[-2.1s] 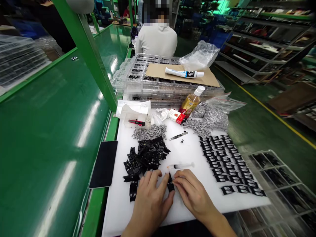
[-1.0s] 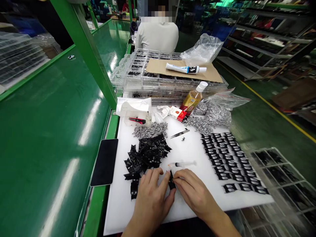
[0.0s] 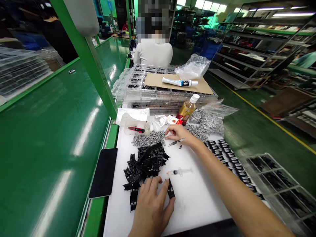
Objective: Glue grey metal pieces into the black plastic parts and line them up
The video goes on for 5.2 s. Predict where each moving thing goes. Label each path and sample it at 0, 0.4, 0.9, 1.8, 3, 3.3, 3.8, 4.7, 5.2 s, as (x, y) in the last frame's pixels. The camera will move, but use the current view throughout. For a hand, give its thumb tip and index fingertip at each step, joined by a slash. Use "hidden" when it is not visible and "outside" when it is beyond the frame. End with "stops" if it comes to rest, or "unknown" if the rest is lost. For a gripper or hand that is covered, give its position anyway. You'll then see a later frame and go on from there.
small grey metal piece: hidden (165, 136) (186, 181) (172, 192) hidden hidden hidden hidden hidden
right hand: (163, 137)/(162, 132) (165, 137)/(163, 132) (194, 184)/(187, 183) (179, 193)/(174, 195) (193, 178)/(188, 178) (189, 178)/(185, 179) (189, 147)/(190, 146) (164, 135)/(164, 130) (180, 133)/(180, 128)

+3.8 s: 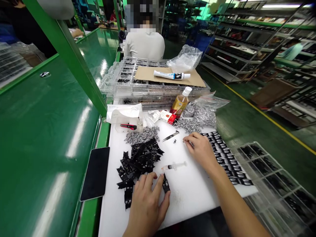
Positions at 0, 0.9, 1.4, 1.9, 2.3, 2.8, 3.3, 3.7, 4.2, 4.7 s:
small grey metal piece: hidden hidden hidden hidden hidden hidden (180, 127) (178, 174) (182, 177) (165, 182)
right hand: (183, 141)/(184, 140) (158, 131)/(158, 125) (174, 127)/(174, 122) (176, 126)/(177, 121) (181, 135)/(181, 130) (174, 127)/(175, 122) (181, 127)/(182, 126) (182, 178)/(177, 177) (186, 175)/(183, 177) (170, 184)/(163, 186)

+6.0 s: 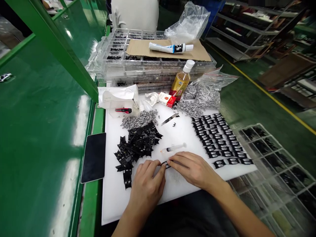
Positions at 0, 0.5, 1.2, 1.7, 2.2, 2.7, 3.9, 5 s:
black plastic part: (166, 165) (169, 164) (170, 168) (221, 172) (218, 165) (221, 168) stops
black plastic part: hidden hidden hidden hidden hidden hidden (164, 172) (175, 170)
clear glue syringe: (174, 148) (174, 148) (174, 148) (174, 148) (174, 148) (174, 148) (197, 163) (203, 161)
left hand: (161, 172)/(167, 166) (162, 172)/(166, 165) (163, 173)/(169, 173) (165, 172)/(171, 173) unknown
right hand: (177, 166)/(167, 164) (177, 165)/(171, 158) (176, 167)/(172, 164) (235, 175)/(229, 170) (234, 168)/(227, 164) (230, 178)/(227, 172) (194, 164)/(190, 167) (193, 165)/(191, 156)

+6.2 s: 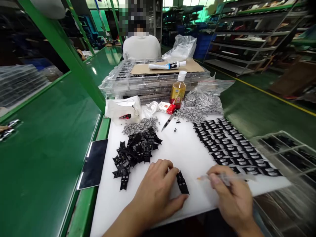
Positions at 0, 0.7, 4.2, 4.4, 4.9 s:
clear glue syringe: (222, 177) (229, 164) hidden (231, 163) (225, 170)
left hand: (184, 198)/(181, 175) (183, 202)/(177, 185) (186, 202)/(184, 174) (188, 194)/(182, 175) (187, 188)/(185, 172)
right hand: (210, 174)/(205, 177) (219, 163)/(214, 170) unknown

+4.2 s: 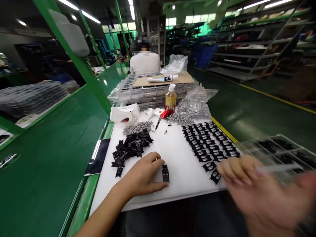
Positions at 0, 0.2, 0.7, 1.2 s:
clear glue syringe: hidden (197, 152) (198, 162) (193, 164)
left hand: (167, 186)/(168, 165) (170, 181)/(168, 167) (169, 176)/(170, 164) (169, 176)/(169, 162)

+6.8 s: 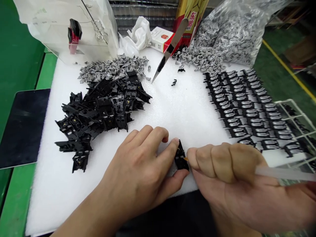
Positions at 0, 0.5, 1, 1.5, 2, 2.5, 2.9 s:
black plastic part: (181, 157) (180, 156) (178, 158) stops
small grey metal piece: hidden hidden hidden hidden hidden (144, 66) (202, 144)
left hand: (185, 170)/(178, 145) (185, 170)/(179, 144) (183, 171)/(178, 147) (175, 175)/(174, 152) (175, 176)/(171, 151) (172, 174)/(172, 151) (176, 173)/(176, 150)

